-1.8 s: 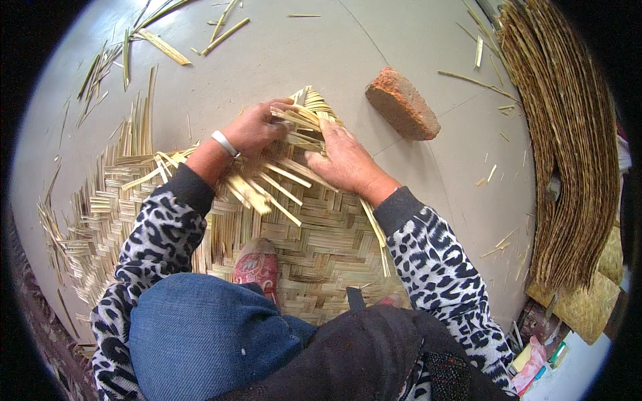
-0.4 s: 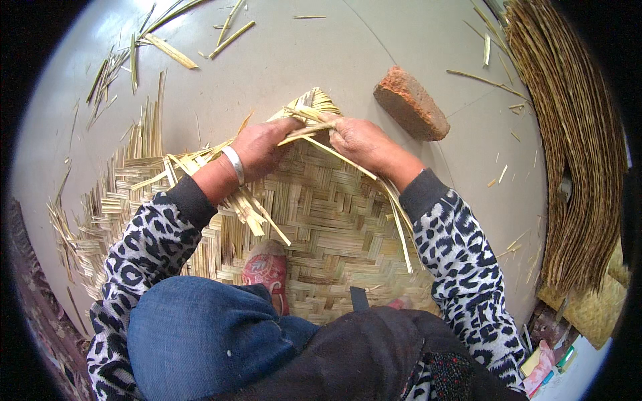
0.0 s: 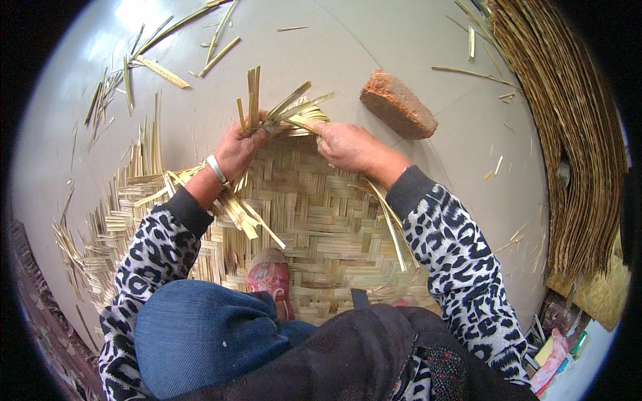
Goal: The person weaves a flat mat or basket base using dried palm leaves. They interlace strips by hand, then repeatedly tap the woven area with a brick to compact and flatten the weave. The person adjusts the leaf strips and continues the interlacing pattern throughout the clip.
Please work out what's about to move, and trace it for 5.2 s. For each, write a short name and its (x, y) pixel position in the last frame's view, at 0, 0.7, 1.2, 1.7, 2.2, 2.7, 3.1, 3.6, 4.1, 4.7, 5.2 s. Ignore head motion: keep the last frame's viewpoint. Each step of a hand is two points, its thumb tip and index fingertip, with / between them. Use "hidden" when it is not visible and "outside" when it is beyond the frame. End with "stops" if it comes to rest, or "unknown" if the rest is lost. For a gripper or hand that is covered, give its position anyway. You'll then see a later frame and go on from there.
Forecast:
woven palm leaf mat: (281, 216) (285, 219) (278, 227) (280, 230) stops
left hand: (269, 129)/(277, 122) (280, 136)/(288, 121) (292, 169)/(299, 149) (291, 171)/(300, 147) (292, 173)/(312, 150) (285, 163)/(304, 157) (293, 187)/(307, 179) (297, 188)/(306, 161) (300, 147)/(300, 121) (297, 159)/(305, 131) (297, 159)/(303, 131)
right hand: (320, 143)/(310, 130) (313, 155)/(312, 137) (297, 188)/(305, 150) (300, 191)/(312, 145) (330, 180)/(331, 162) (331, 172)/(333, 162) (327, 171)/(332, 162) (327, 178)/(332, 165) (325, 184)/(332, 162) (306, 190)/(325, 157) (330, 210)/(334, 174)

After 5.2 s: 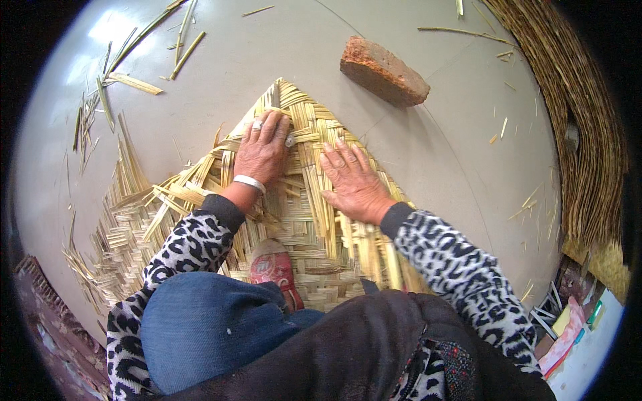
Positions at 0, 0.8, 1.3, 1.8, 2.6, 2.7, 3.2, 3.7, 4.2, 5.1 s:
red brick: (384, 72) (384, 72) (320, 45) (278, 85) (287, 86) (291, 79) (312, 97) (260, 115) (246, 107) (309, 111)
woven palm leaf mat: (279, 219) (273, 222) (274, 224) (274, 227) (275, 222) (274, 223) (273, 221) (262, 224) (251, 256) (215, 248)
left hand: (283, 145)/(284, 116) (301, 190)/(319, 173) (304, 190)/(318, 177) (306, 190)/(319, 177) (304, 188)/(317, 178) (303, 187)/(316, 176) (302, 183)/(317, 170) (289, 184)/(297, 175) (281, 188)/(288, 173) (100, 180)/(103, 191)
right hand: (323, 194)/(323, 156) (364, 113)/(370, 75) (316, 77)/(333, 6) (286, 116)/(272, 50) (292, 111)/(294, 57) (295, 102)/(301, 47) (313, 126)/(322, 68) (282, 132)/(268, 92) (273, 117)/(259, 85) (310, 129)/(308, 83)

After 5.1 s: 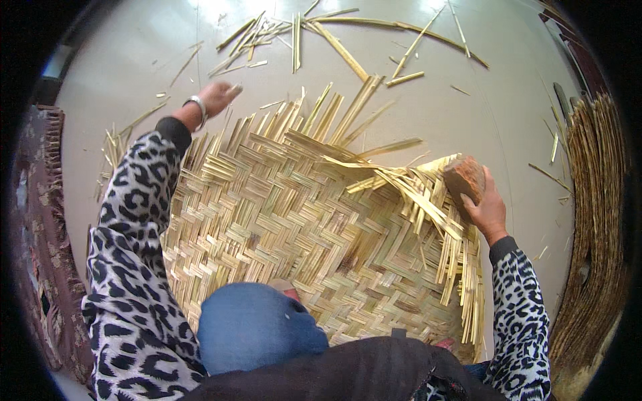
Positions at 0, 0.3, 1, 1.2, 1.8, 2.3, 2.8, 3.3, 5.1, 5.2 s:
red brick: (464, 183) (467, 193) (462, 193) (455, 192) (419, 205) (409, 178) (368, 198) (325, 207) (357, 204) (356, 204)
woven palm leaf mat: (311, 246) (302, 242) (358, 279) (354, 277) (348, 279) (349, 283) (341, 287) (329, 287) (284, 273) (284, 273)
left hand: (246, 86)/(232, 100) (252, 124)/(251, 136) (363, 235)/(378, 207) (361, 251)/(377, 225) (360, 254)/(380, 234) (361, 253)/(382, 237) (362, 255)/(382, 239) (365, 255)/(380, 236) (203, 163)/(199, 148) (245, 176)/(232, 148)
right hand: (466, 196)/(485, 165) (465, 205)/(485, 173) (462, 207)/(482, 179) (455, 201)/(470, 171) (437, 213)/(423, 190) (426, 199)/(414, 164) (386, 209)/(370, 182) (344, 214)/(324, 189) (370, 214)/(356, 187) (371, 214)/(356, 187)

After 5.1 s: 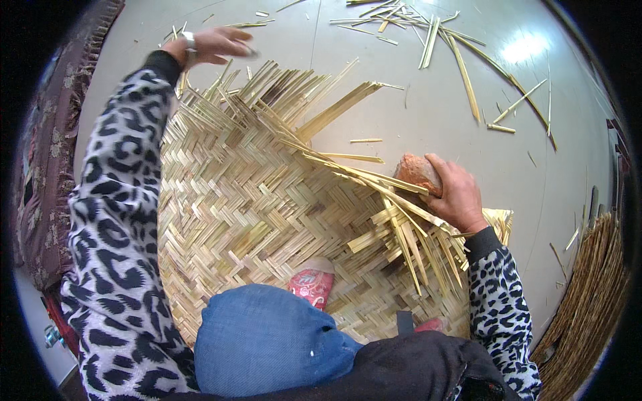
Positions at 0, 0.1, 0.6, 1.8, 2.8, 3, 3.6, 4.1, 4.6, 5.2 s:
red brick: (419, 176) (419, 176) (419, 177) (404, 142) (346, 153) (355, 185) (286, 160) (282, 150) (286, 148) (312, 144)
woven palm leaf mat: (291, 226) (291, 226) (297, 232) (302, 255) (292, 262) (293, 259) (286, 261) (284, 272) (292, 283) (230, 258)
left hand: (245, 45)/(244, 32) (287, 86)/(282, 52) (306, 128)/(313, 121) (304, 241)/(330, 222) (312, 240)/(335, 223) (311, 238)/(334, 222) (302, 244)/(329, 227) (301, 239)/(323, 227) (303, 231)/(323, 222) (314, 171)/(332, 133)
right hand: (428, 195)/(429, 156) (429, 195)/(430, 156) (429, 193)/(430, 155) (407, 180)/(420, 131) (360, 179)/(357, 131) (367, 191)/(358, 152) (306, 168)/(294, 140) (302, 163)/(293, 135) (306, 161)/(298, 131) (321, 156)/(318, 116)

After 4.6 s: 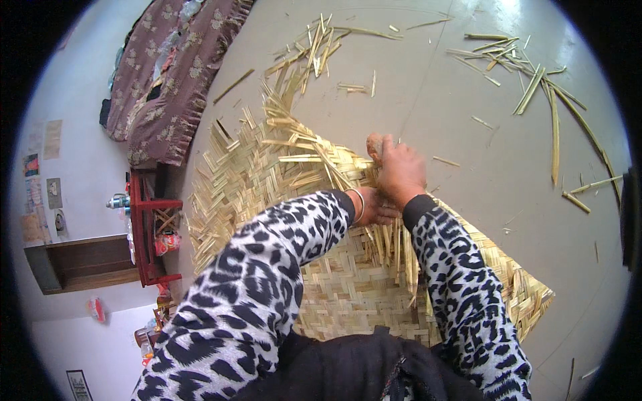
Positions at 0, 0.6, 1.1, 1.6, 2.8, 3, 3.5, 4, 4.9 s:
red brick: (377, 148) (400, 154) (418, 158) (421, 160) (372, 166) (371, 170) (379, 130) (355, 124) (364, 140)
woven palm leaf mat: (341, 256) (301, 206) (331, 191) (308, 178) (334, 231) (334, 233) (333, 231) (328, 223) (312, 194)
left hand: (371, 221)/(390, 223) (378, 169)/(402, 146) (329, 85)/(327, 87) (314, 90)/(325, 91) (307, 179)/(328, 177) (313, 180)/(332, 179) (314, 180)/(332, 178) (315, 181)/(333, 179) (306, 132)/(318, 122)
right hand: (389, 164)/(391, 139) (402, 165)/(411, 133) (421, 172)/(432, 139) (424, 174)/(435, 141) (378, 182)/(379, 150) (375, 184)/(376, 156) (381, 155)/(383, 116) (357, 145)/(360, 114) (364, 149)/(372, 121)

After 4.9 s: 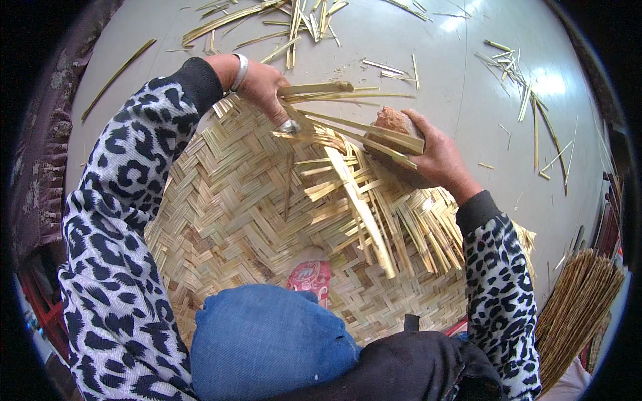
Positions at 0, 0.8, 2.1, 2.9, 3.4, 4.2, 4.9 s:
red brick: (395, 140) (360, 140) (423, 74) (304, 125) (345, 69) (325, 39) (325, 39)
woven palm leaf mat: (296, 226) (295, 240) (301, 243) (284, 245) (272, 241) (243, 226) (238, 195)
left hand: (283, 129)/(285, 102) (260, 180)/(281, 143) (262, 206)/(295, 185) (269, 213)/(299, 187) (278, 209)/(307, 187) (291, 135)/(292, 125) (248, 113)/(228, 80)
right hand: (399, 157)/(406, 111) (365, 164)/(373, 109) (410, 131)/(440, 54) (331, 152)/(317, 95) (363, 101)/(366, 51) (236, 54)/(239, 80) (221, 36)/(213, 62)

